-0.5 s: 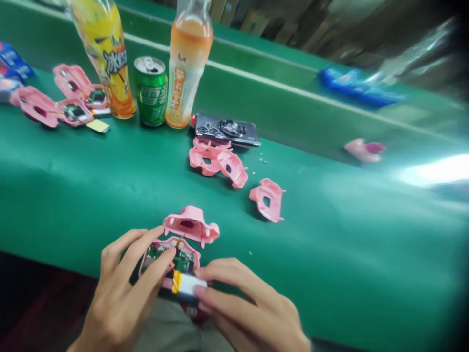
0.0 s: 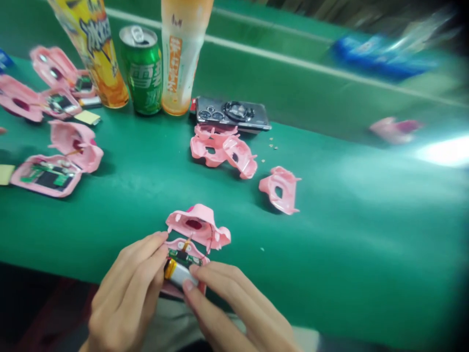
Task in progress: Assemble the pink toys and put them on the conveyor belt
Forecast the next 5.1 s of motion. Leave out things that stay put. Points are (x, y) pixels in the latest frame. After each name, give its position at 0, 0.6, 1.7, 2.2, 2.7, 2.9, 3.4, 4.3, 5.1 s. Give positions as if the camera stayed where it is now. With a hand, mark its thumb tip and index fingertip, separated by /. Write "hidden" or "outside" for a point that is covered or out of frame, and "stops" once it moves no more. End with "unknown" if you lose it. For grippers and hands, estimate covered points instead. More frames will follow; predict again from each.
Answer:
pink toy camera: (189, 249) (195, 253) hidden hidden hidden hidden hidden hidden (356, 94)
pink toy camera: (57, 164) (57, 164) (57, 164) (57, 164) (57, 164) (57, 164) (57, 164) (57, 164) (86, 179)
left hand: (162, 264)/(172, 252) (163, 289)/(176, 261) (165, 311)/(179, 285) unknown

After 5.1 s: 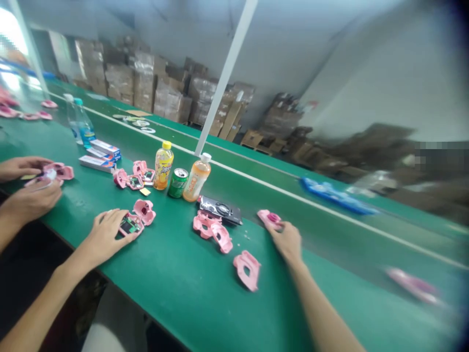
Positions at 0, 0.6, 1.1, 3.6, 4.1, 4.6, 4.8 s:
pink toy camera: (270, 220) (302, 243) stops
pink toy camera: (136, 221) (174, 275) (178, 280) (176, 275) (178, 277) stops
left hand: (136, 230)/(130, 213) (151, 269)/(154, 253) (159, 264)/(163, 253) (173, 303)/(179, 257) (177, 301)/(183, 261) (173, 301)/(176, 261) (172, 298)/(178, 261)
right hand: (267, 211)/(276, 222) (183, 266)/(180, 243) (156, 258)/(153, 263) unknown

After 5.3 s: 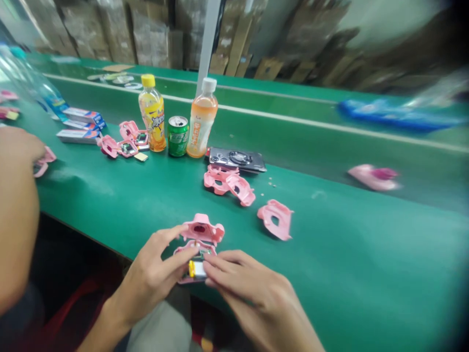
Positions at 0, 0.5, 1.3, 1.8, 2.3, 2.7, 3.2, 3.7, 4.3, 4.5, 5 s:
pink toy camera: (197, 248) (200, 247) (198, 249) (200, 251) (205, 260) (176, 234) (204, 231) (238, 254) (236, 267) (260, 316) hidden
left hand: (179, 262)/(195, 240) (180, 254)/(189, 250) (182, 270)/(192, 259) (184, 270)/(193, 258) (184, 274)/(189, 259) (150, 240)/(161, 209) (177, 219)/(190, 202) (194, 232)/(196, 207) (203, 227)/(199, 212) (205, 227)/(203, 212) (169, 242)/(158, 208)
right hand: (215, 271)/(197, 280) (216, 268)/(198, 265) (217, 283)/(198, 257) (245, 283)/(232, 275) (171, 206)/(191, 209) (199, 227)/(182, 214) (216, 221)/(210, 195) (227, 246)/(225, 228) (238, 260)/(230, 248) (255, 263)/(249, 250) unknown

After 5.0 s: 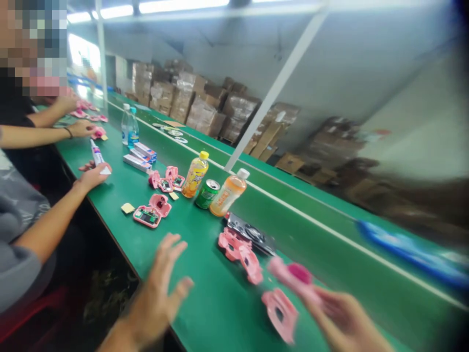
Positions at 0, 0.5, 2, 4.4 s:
pink toy camera: (302, 303) (382, 308) stops
pink toy camera: (152, 212) (162, 225) (183, 280) (186, 278)
left hand: (187, 278)/(185, 245) (150, 225)/(155, 219) (176, 245)/(167, 237) (183, 268)/(176, 223)

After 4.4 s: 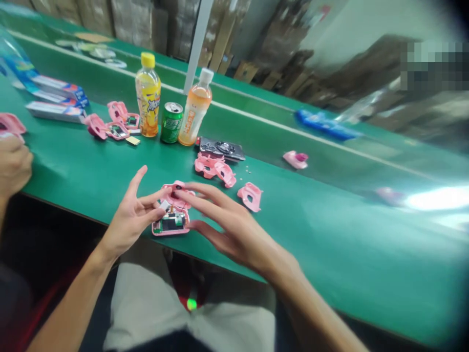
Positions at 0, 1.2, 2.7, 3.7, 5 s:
pink toy camera: (173, 212) (176, 200) (184, 210) (193, 199) (237, 200)
left hand: (166, 206)/(143, 167) (162, 210)/(171, 201) (161, 230)/(165, 222) (162, 200)/(169, 187) (184, 192)/(192, 185)

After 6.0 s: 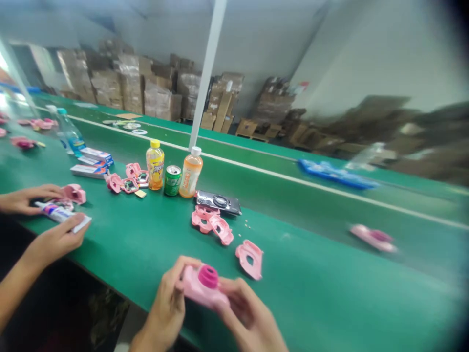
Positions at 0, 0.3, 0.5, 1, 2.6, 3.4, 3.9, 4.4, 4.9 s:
pink toy camera: (203, 286) (265, 203) (270, 202) (302, 217) stops
pink toy camera: (122, 184) (118, 183) (118, 184) (165, 236) (197, 255) (184, 256) (183, 260) (182, 260) (180, 256)
left hand: (171, 272)/(189, 255) (138, 183)/(134, 183) (139, 175)/(131, 172) (159, 257)/(174, 230) (171, 267)/(168, 253) (165, 261)/(160, 249) (183, 274)/(171, 245) (182, 284)/(181, 278) (179, 284)/(183, 279)
right hand: (222, 288)/(222, 286) (269, 197)/(272, 207) (271, 202)/(280, 209) (270, 206)/(277, 206) (172, 266)/(168, 273) unknown

